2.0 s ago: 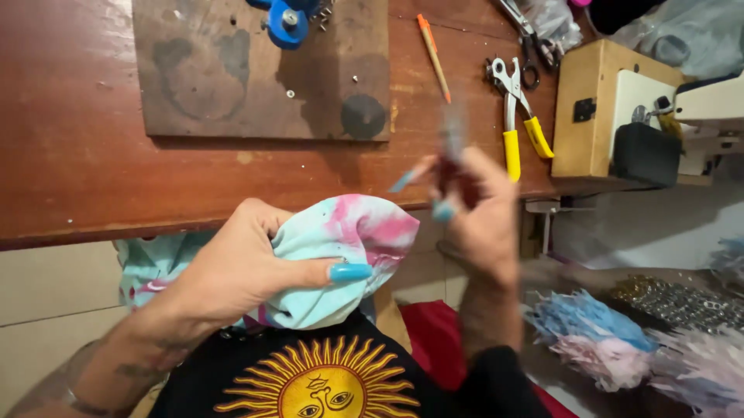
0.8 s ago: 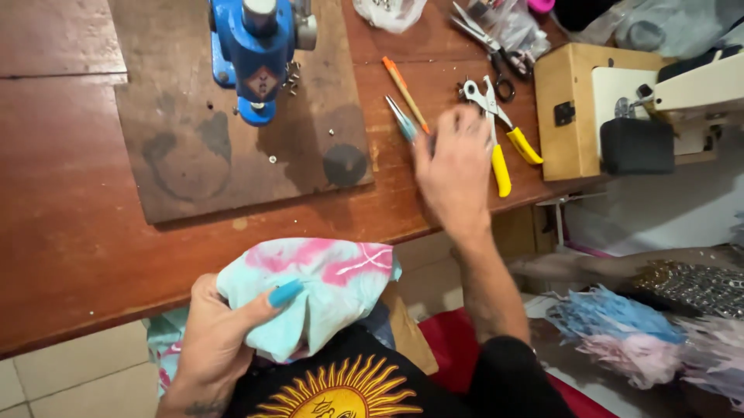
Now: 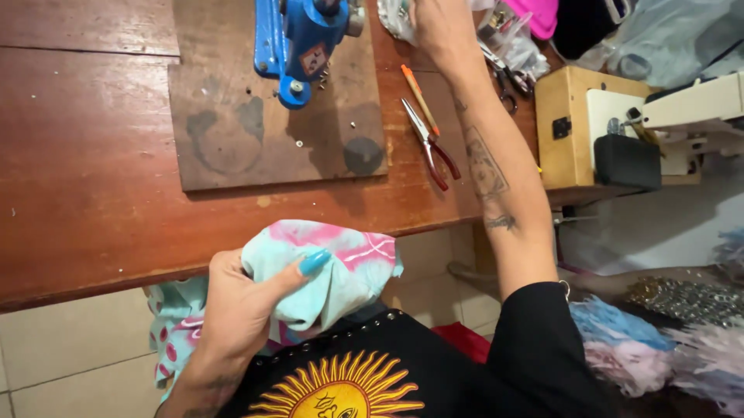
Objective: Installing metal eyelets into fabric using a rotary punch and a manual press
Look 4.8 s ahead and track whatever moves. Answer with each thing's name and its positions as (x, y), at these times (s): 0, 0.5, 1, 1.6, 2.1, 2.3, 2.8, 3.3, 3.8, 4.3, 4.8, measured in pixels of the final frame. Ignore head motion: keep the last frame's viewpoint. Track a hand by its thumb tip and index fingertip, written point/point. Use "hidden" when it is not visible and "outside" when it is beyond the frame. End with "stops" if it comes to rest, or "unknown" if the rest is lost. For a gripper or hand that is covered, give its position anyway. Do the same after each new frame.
mint and pink painted garment: (308, 282) (306, 280) (320, 265) (314, 269) (315, 267) (316, 269) (316, 267) (323, 268) (322, 268) (321, 269) (322, 263)
left hand: (318, 261)/(299, 285) (320, 255)/(285, 291) (333, 242)/(304, 269) (321, 242)/(311, 250) (324, 243)/(314, 252) (327, 242)/(316, 253) (322, 243)/(315, 243) (340, 239)/(344, 234) (329, 250)/(317, 260) (327, 251)/(317, 260) (330, 231)/(315, 247)
right hand: (418, 17)/(421, 11) (439, 2)/(444, 12) (438, 84)/(432, 97) (350, 168)/(357, 163) (352, 145)/(353, 141) (354, 142)/(354, 145) (354, 198)/(348, 195) (380, 224)/(362, 212) (338, 154)/(339, 148) (336, 148)/(329, 139) (338, 177)/(336, 161)

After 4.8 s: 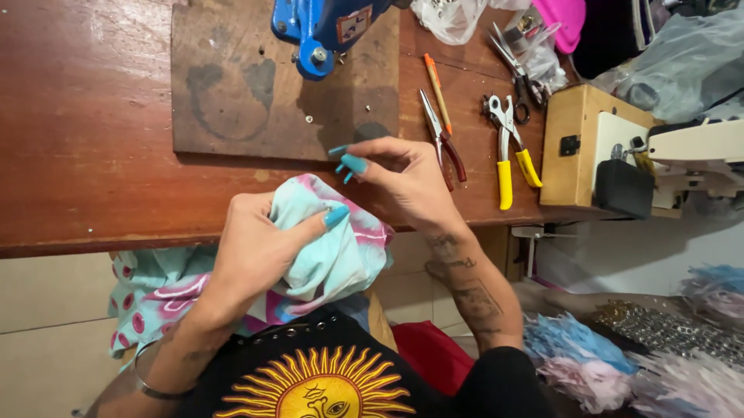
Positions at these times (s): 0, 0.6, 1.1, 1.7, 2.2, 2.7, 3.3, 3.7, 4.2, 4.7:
mint and pink painted garment: (320, 253) (307, 253) (309, 257) (306, 258) (306, 269) (312, 265) (202, 298) (199, 304) (194, 309) (191, 308)
left hand: (332, 220)/(314, 236) (329, 222)/(301, 245) (328, 221)/(288, 256) (323, 225)/(281, 253) (321, 236)/(284, 258) (323, 246)/(334, 236) (334, 271)/(309, 279) (337, 273)/(314, 279) (332, 272)/(313, 276) (325, 272)/(314, 274)
right hand: (349, 164)/(348, 146) (357, 212)/(365, 193) (335, 227)/(338, 220) (326, 226)/(339, 204) (329, 241)/(332, 226) (339, 250)/(344, 239) (337, 262)/(361, 253) (333, 273)/(357, 259) (335, 277)/(355, 262) (330, 279)/(358, 261)

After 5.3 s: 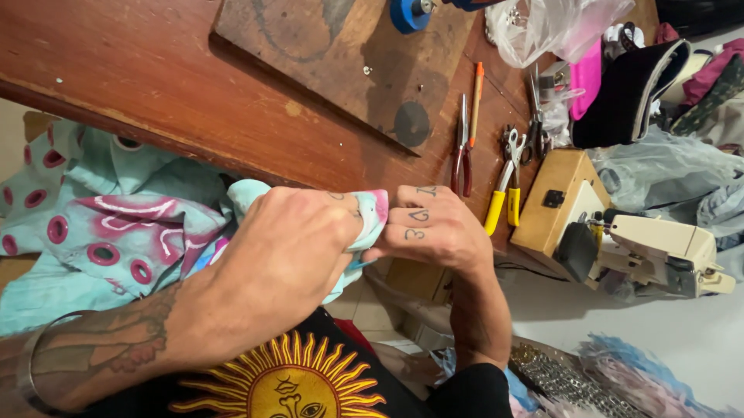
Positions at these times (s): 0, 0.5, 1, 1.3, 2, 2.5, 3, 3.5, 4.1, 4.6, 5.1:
mint and pink painted garment: (180, 232) (198, 233) (414, 252) (460, 206) (432, 154) (424, 114) (398, 116) (386, 113) (398, 117) (380, 120) (355, 135)
small silver eyelet stud: hidden hidden hidden (472, 147) (462, 49) hidden hidden hidden hidden hidden hidden
left hand: (343, 243)/(330, 253) (361, 250)/(334, 254) (422, 236)/(407, 242) (458, 170)/(429, 143) (431, 64)/(421, 52) (422, 18)/(416, 11) (415, 7)/outside outside outside outside outside
right hand: (363, 255)/(410, 245) (369, 265)/(403, 249) (493, 227)/(400, 152) (485, 138)/(472, 143) (452, 58)/(448, 33) (454, 24)/(459, 22) (435, 37)/(444, 43) (429, 37)/(441, 44) (457, 39)/(486, 28) outside unknown

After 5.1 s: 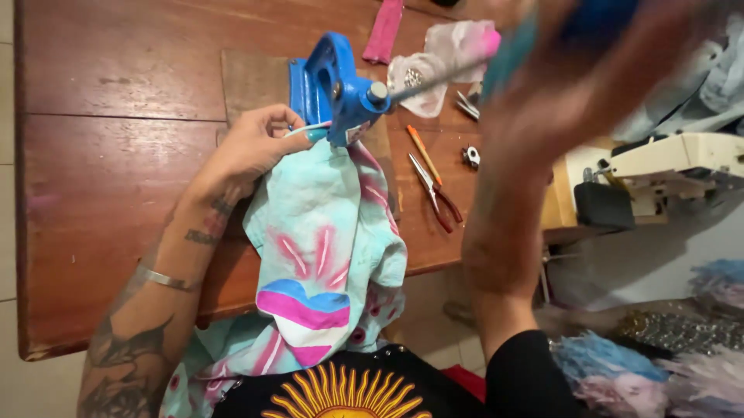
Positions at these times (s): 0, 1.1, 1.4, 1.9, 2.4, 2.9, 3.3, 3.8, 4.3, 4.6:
mint and pink painted garment: (316, 250) (312, 249) (318, 257) (334, 258) (365, 323) (365, 307) (345, 317) stops
metal lever of the blue press: hidden (429, 71) (416, 50) stops
small silver eyelet stud: hidden hidden (331, 151) (336, 162) (338, 229) (340, 293) (344, 288) stops
left hand: (316, 140)/(302, 138) (317, 141)/(305, 137) (315, 141)/(304, 134) (315, 143)/(311, 144) (338, 315)/(342, 322) (315, 275)/(313, 285) (234, 287)/(233, 283) (302, 236)/(300, 222) (338, 227)/(333, 209) (344, 224)/(349, 203)

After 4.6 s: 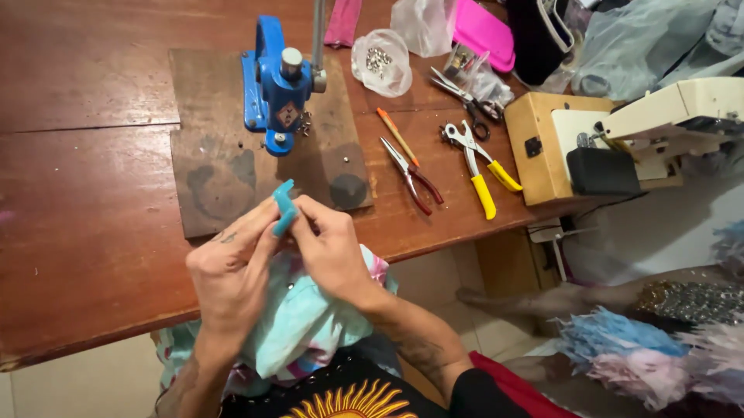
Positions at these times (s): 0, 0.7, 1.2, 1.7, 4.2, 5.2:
red-handled needle-nose pliers: (409, 172) (409, 172) (409, 172) (409, 172) (409, 172) (408, 229)
left hand: (280, 224)/(282, 201) (279, 228)/(279, 215) (294, 231)/(280, 221) (275, 242)/(272, 217) outside (191, 302)/(227, 288)
right hand: (286, 211)/(279, 226) (306, 208)/(267, 233) (306, 209)/(273, 243) (297, 212)/(260, 241) (465, 144)/(478, 113) (392, 239)/(402, 225)

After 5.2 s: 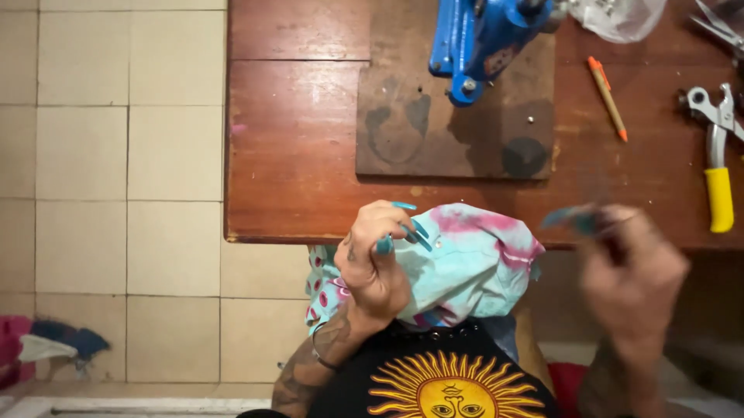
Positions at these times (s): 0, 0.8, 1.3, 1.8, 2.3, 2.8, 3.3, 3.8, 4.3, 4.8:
mint and pink painted garment: (453, 265) (453, 265) (453, 265) (463, 275) (484, 308) (480, 312) (472, 314) (481, 311) (474, 301) (469, 283)
red-handled needle-nose pliers: (604, 221) (482, 278) (490, 286) (574, 229) (513, 233) (541, 252) (546, 260) (563, 262) (563, 261) (541, 244)
small silver eyelet ring: hidden (404, 260) (418, 271) (521, 193) hidden hidden hidden hidden hidden hidden
left hand: (376, 243)/(401, 236) (403, 276)/(404, 246) (417, 286)/(415, 257) (441, 246)/(416, 236) (483, 295)/(474, 271) (492, 253)/(471, 228) (481, 259)/(471, 233) (490, 319)/(487, 315) (482, 315)/(452, 310) (483, 313)/(473, 299)
right hand: (574, 226)/(595, 214) (494, 294)/(504, 282) (497, 294)/(522, 298) (580, 241)/(591, 245) (514, 243)/(525, 236) (543, 262)/(558, 249) (551, 269)/(576, 253) (567, 275)/(605, 258) (575, 275)/(570, 262) (506, 279)/(548, 267)

